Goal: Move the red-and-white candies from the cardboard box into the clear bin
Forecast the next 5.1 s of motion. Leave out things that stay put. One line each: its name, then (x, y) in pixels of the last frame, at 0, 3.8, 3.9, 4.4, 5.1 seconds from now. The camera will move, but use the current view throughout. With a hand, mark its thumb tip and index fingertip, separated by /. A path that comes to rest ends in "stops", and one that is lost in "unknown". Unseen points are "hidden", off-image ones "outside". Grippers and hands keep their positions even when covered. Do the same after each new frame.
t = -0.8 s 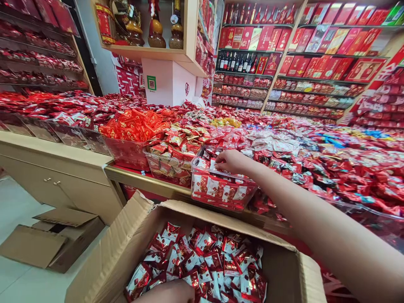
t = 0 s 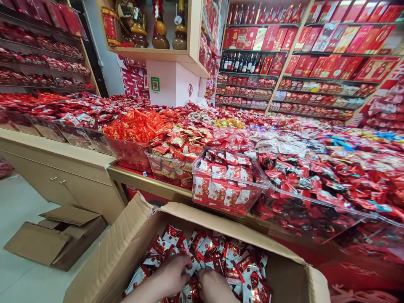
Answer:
red-and-white candy packet: hidden hidden (191, 273) (199, 261) (203, 257)
left hand: (185, 279)/(192, 273) (180, 294)/(184, 291) (190, 272)/(189, 270) (204, 269)/(201, 254) (198, 249)/(196, 255)

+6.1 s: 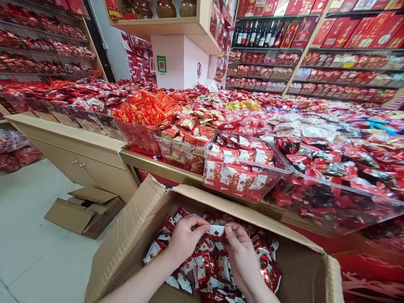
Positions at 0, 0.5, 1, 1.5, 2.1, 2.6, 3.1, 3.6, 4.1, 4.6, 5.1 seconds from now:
red-and-white candy packet: (217, 231) (207, 231) (212, 236) (211, 238) (243, 137) (215, 145) hidden hidden hidden hidden hidden
left hand: (209, 225)/(210, 227) (212, 240)/(208, 228) (216, 244)/(217, 233) (212, 230)/(214, 231) (211, 238)/(208, 240) (208, 255)/(208, 252) unknown
right hand: (227, 225)/(225, 226) (218, 233)/(218, 233) (221, 232)/(218, 232) (218, 232)/(219, 235) (250, 142)/(253, 147) (216, 144)/(223, 145) (218, 270)/(211, 264) (223, 294)/(217, 290) (221, 240)/(220, 245) (223, 234)/(222, 240) (226, 233)/(225, 236)

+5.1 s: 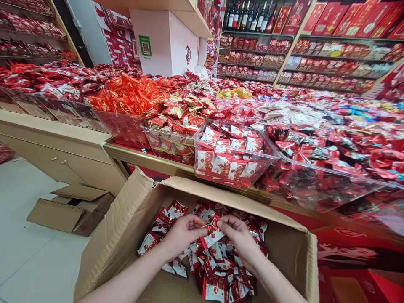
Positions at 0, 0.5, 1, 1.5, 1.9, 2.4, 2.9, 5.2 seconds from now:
red-and-white candy packet: (212, 234) (211, 229) (208, 225) (205, 229) (207, 239) (216, 243) (238, 139) hidden
left hand: (209, 233)/(206, 225) (207, 223)/(206, 216) (210, 227)/(207, 219) (206, 233)/(202, 221) (203, 235)/(202, 230) (201, 223)/(199, 228) (201, 238)/(200, 239) (189, 257)/(198, 251)
right hand: (217, 221)/(217, 224) (219, 219)/(219, 224) (216, 222)/(215, 223) (210, 234)/(215, 234) (205, 245)/(204, 237) (223, 246)/(220, 230) (238, 139)/(242, 133) unknown

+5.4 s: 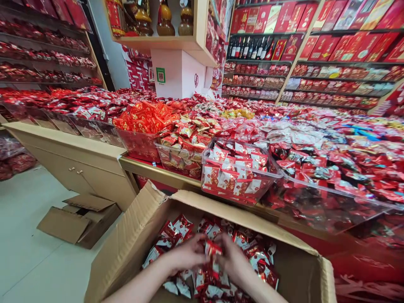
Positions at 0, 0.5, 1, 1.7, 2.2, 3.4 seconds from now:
red-and-white candy packet: (213, 254) (213, 242) (213, 241) (213, 234) (204, 243) (209, 245)
left hand: (208, 263)/(211, 246) (210, 242)/(207, 235) (208, 235)/(205, 241) (210, 241)/(207, 236) (206, 235)/(203, 222) (210, 242)/(208, 236)
right hand: (216, 259)/(213, 249) (219, 235)/(219, 238) (219, 235)/(221, 241) (219, 235)/(220, 238) (222, 247)/(212, 242) (210, 251)/(215, 250)

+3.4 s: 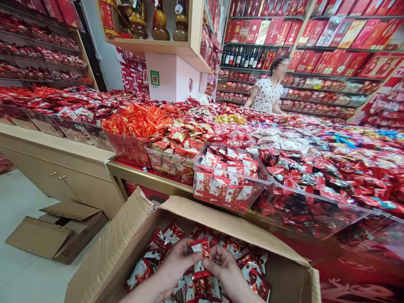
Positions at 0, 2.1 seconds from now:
red-and-white candy packet: (201, 256) (226, 153)
right hand: (202, 263)/(207, 261) (224, 155)/(223, 155)

